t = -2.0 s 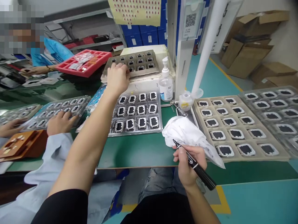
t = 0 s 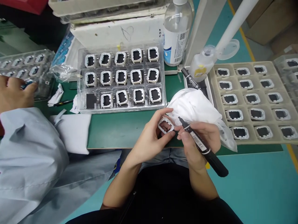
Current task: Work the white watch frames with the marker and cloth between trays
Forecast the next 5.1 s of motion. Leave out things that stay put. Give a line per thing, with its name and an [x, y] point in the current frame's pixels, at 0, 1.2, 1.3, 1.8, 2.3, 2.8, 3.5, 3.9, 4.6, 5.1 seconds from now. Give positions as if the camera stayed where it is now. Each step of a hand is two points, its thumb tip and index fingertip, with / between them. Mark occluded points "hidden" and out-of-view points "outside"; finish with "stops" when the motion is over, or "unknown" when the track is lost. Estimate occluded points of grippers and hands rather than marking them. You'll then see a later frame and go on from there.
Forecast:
black marker pen: [204, 148] [199, 155] [199, 155] [199, 154] [192, 159] [198, 155] [198, 156] [196, 157] [199, 156] [198, 154]
left hand: [174, 132]/[173, 112] [175, 134]/[171, 122] stops
right hand: [182, 133]/[191, 127] [173, 133]/[177, 134] [174, 133]/[177, 135] [175, 131]/[179, 135] [173, 131]/[173, 138] [174, 130]/[176, 135] [174, 130]/[176, 135] [174, 131]/[175, 138] [175, 131]/[178, 136] [175, 129]/[176, 135]

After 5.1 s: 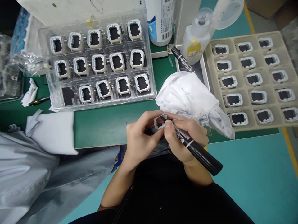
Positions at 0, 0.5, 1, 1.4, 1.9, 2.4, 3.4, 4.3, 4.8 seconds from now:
left hand: [164, 124]/[163, 114] [173, 127]/[163, 115] [164, 125]/[164, 115] [163, 127]/[166, 115] [167, 127]/[165, 115] [165, 125]/[164, 115] [170, 126]/[165, 115] [165, 126]/[165, 115] [165, 126]/[166, 115]

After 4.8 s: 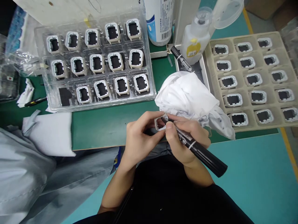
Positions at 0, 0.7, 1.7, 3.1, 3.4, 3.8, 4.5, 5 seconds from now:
left hand: [164, 127]/[165, 115] [166, 127]/[165, 115] [166, 126]/[166, 112] [165, 125]/[165, 114] [171, 128]/[164, 113] [166, 126]/[165, 113] [163, 126]/[165, 114] [170, 130]/[164, 112]

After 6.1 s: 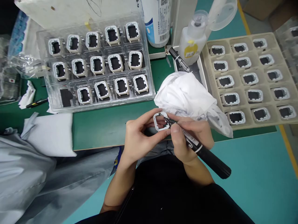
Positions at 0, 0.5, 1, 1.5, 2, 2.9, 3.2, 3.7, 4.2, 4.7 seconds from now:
black marker pen: [198, 148] [190, 140] [185, 134] [208, 146] [208, 156] [218, 153] [224, 150] [203, 149] [207, 161] [237, 136]
stained white wiping cloth: [189, 101] [189, 101] [186, 98] [184, 103] [186, 103] [192, 111] [192, 109] [184, 107] [186, 114] [185, 105]
white watch frame: [162, 121] [161, 123] [155, 121] [167, 134] [184, 145] [174, 160] [176, 157] [176, 158] [172, 173] [184, 157]
left hand: [175, 132]/[164, 110] [173, 133]/[164, 112] [169, 131]/[158, 109] [177, 149]/[175, 123] [192, 166]/[197, 136] [181, 172]/[183, 150] [183, 172]/[186, 148] [186, 169]/[187, 147] [184, 182]/[180, 163] [197, 176]/[192, 146]

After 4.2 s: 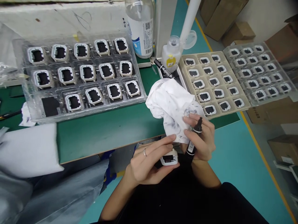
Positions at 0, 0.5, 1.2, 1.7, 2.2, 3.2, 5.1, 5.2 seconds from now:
black marker pen: [193, 142] [208, 118] [193, 43] [199, 35] [196, 38] [211, 117] [198, 131] [192, 131]
stained white wiping cloth: [174, 108] [172, 102] [177, 85] [178, 84] [178, 83] [176, 95] [179, 108] [176, 106]
white watch frame: [169, 158] [176, 142] [161, 128] [163, 129] [162, 129] [177, 122] [158, 117] [158, 117]
left hand: [180, 165]/[174, 145] [188, 155]/[181, 128] [177, 138]/[167, 117] [179, 139]/[169, 117] [177, 138]/[169, 117] [192, 134]/[183, 109] [169, 123]/[160, 109] [166, 123]/[160, 109]
right hand: [182, 136]/[179, 132] [201, 109]/[200, 98] [190, 39]/[189, 28] [188, 42]/[194, 25] [187, 43]/[192, 28] [201, 106]/[208, 98] [173, 116]/[176, 105] [180, 118]/[178, 112]

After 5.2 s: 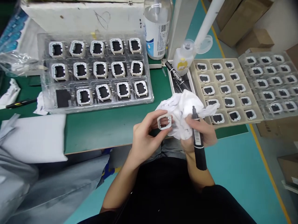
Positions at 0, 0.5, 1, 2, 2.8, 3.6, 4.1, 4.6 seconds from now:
black marker pen: [198, 139] [189, 135] [185, 135] [193, 127] [218, 114] [207, 133] [199, 147] [181, 150]
stained white wiping cloth: [184, 112] [181, 110] [181, 108] [177, 113] [192, 119] [181, 114] [175, 111] [175, 111]
white watch frame: [164, 121] [163, 121] [164, 121] [138, 113] [62, 97] stops
white watch frame: [84, 96] [84, 96] [84, 96] [84, 96] [84, 96] [87, 94] [84, 94] [139, 122]
left hand: [171, 128]/[167, 113] [168, 126]/[167, 113] [163, 125]/[168, 112] [148, 120]/[136, 101] unknown
right hand: [186, 125]/[185, 118] [177, 120]/[169, 115] [172, 123]/[165, 118] [180, 117]/[179, 106] [209, 118]/[208, 109] unknown

